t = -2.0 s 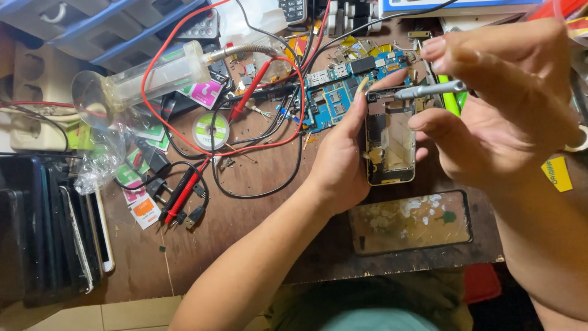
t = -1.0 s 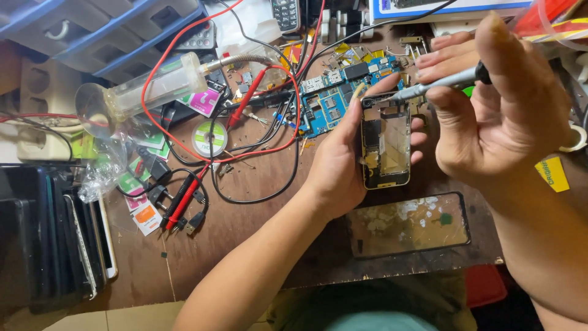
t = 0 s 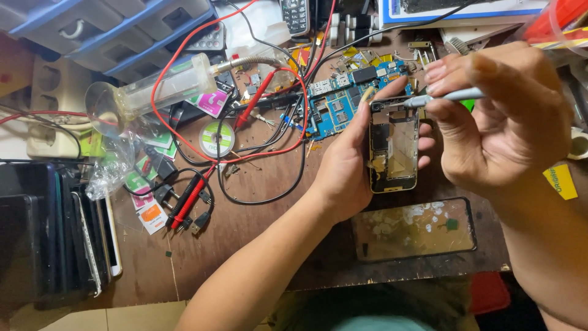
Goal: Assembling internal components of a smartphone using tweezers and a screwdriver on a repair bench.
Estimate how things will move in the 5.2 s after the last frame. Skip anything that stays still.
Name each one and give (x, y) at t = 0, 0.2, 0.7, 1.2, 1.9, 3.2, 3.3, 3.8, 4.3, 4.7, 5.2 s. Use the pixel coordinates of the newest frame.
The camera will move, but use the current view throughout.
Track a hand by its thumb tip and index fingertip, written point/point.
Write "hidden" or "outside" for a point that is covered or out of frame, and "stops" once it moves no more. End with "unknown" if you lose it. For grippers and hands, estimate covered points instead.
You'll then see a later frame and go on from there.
opened smartphone chassis: (393, 145) (394, 146) (390, 144) (390, 143) (389, 143) (372, 135) (357, 132) (338, 118) (340, 123) (346, 128) (347, 128)
silver precision screwdriver: (439, 97) (437, 103) (438, 101) (436, 98) (432, 98) (508, 52) (507, 50) (430, 76) (420, 85) (418, 87) (426, 86)
left hand: (366, 100)/(404, 80) (367, 100)/(404, 80) (363, 99)/(400, 80) (363, 98)/(399, 79) (362, 97)/(397, 79) (330, 95)/(394, 99) (313, 91)/(376, 93) (316, 75)/(362, 77) (330, 76)/(360, 76) (338, 80)/(369, 85) (340, 82)/(364, 98)
right hand: (440, 92)/(475, 61) (413, 119)/(457, 75) (426, 102)/(459, 69) (427, 105)/(469, 64) (407, 122)/(459, 69) (506, 46)/(518, 38) (499, 39)/(511, 36) (402, 87)/(439, 39) (391, 100)/(428, 48) (390, 101)/(424, 48) (396, 93)/(447, 52)

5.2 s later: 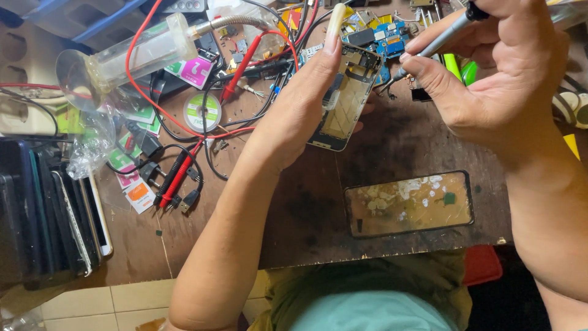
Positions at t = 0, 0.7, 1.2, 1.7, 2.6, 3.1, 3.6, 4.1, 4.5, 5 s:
opened smartphone chassis: (344, 97) (346, 93) (388, 119) (384, 115) (380, 115) (380, 117) (380, 118) (380, 118) (384, 112) (385, 112)
silver precision screwdriver: (432, 48) (476, 30) (512, 13) (505, 8) (491, 8) (481, 11) (477, 11) (478, 11) (486, 8) (489, 6)
left hand: (335, 43)/(362, 64) (307, 31)/(378, 58) (391, 116)/(394, 65) (399, 118)/(387, 63) (398, 114)/(383, 61) (401, 118)/(387, 62) (402, 125)/(387, 67) (404, 126)/(388, 66) (410, 134)/(389, 56) (410, 127)/(389, 56)
right hand: (398, 57)/(458, 5) (450, 30)/(467, 30) outside (440, 22)/(486, 2) (433, 26)/(476, 2) (436, 22)/(473, 2) (433, 22)/(465, 3) (434, 23)/(463, 3) (440, 19)/outside (443, 19)/outside

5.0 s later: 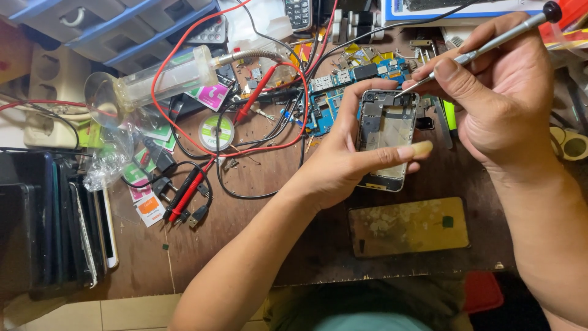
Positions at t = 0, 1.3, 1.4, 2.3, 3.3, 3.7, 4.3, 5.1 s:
opened smartphone chassis: (387, 140) (387, 141) (387, 141) (386, 143) (391, 152) (389, 151) (392, 140) (393, 146)
silver precision screwdriver: (478, 52) (469, 51) (469, 52) (479, 48) (473, 63) (473, 62) (491, 60) (497, 80)
left hand: (410, 154)/(390, 90) (397, 147)/(392, 93) (398, 146)/(392, 94) (391, 146)/(391, 91) (420, 155)/(412, 109) (415, 153)/(409, 112) (405, 155)/(400, 77) (402, 158)/(405, 90)
right hand: (438, 61)/(470, 45) (429, 58)/(461, 46) (430, 57)/(462, 45) (441, 53)/(472, 40) (429, 75)/(460, 55) (426, 74)/(461, 55) (519, 49)/(495, 28) (529, 70)/(486, 57)

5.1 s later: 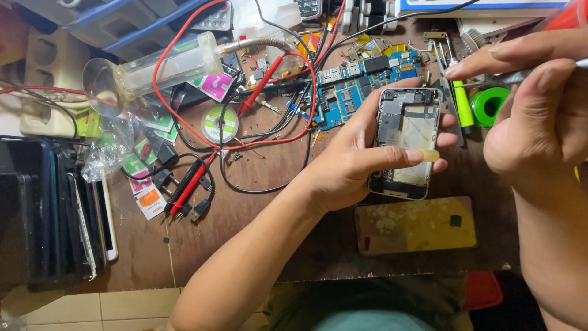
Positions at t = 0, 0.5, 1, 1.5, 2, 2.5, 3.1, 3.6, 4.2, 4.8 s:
opened smartphone chassis: (405, 143) (390, 129) (352, 98) (370, 114) (380, 125) (383, 126) (392, 129) (389, 130) (389, 131) (381, 123)
silver precision screwdriver: (524, 75) outside (432, 157) (440, 165) stops
metal tweezers: (449, 95) (449, 95) (449, 95) (449, 95) (444, 69) (494, 80) (511, 74) (456, 131) (429, 140) (420, 146)
left hand: (416, 157)/(419, 85) (398, 140)/(401, 72) (344, 93)/(350, 46) (360, 102)/(373, 62) (341, 75)/(393, 67) (357, 86)/(392, 67) (405, 128)/(403, 71) (408, 130)/(401, 89) (406, 128)/(398, 86) (392, 118)/(383, 70)
right hand: (561, 66)/(510, 51) (585, 29)/(539, 31) (420, 172)/(453, 151) (450, 77)/(472, 78) (446, 77)/(465, 77) (505, 54)/(510, 56) (530, 80)/(504, 48) (425, 109)/(427, 98) (411, 116)/(411, 109) (398, 122)/(388, 112)

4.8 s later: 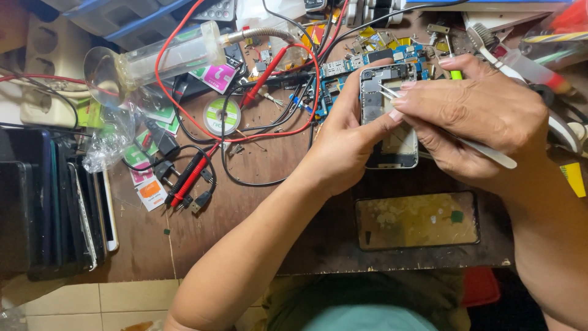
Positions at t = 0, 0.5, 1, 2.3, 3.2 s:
opened smartphone chassis: (389, 117) (393, 120) (398, 125) (393, 123) (409, 148)
metal tweezers: (450, 129) (453, 136) (492, 119) (474, 135) (502, 133)
left hand: (401, 111)/(392, 63) (401, 118)/(398, 56) (416, 138)/(407, 62) (406, 142)/(410, 59) (421, 171)/(438, 85)
right hand: (408, 115)/(398, 105) (436, 142)/(400, 110) (430, 107)/(428, 101) (441, 136)/(408, 114) (447, 121)/(440, 114)

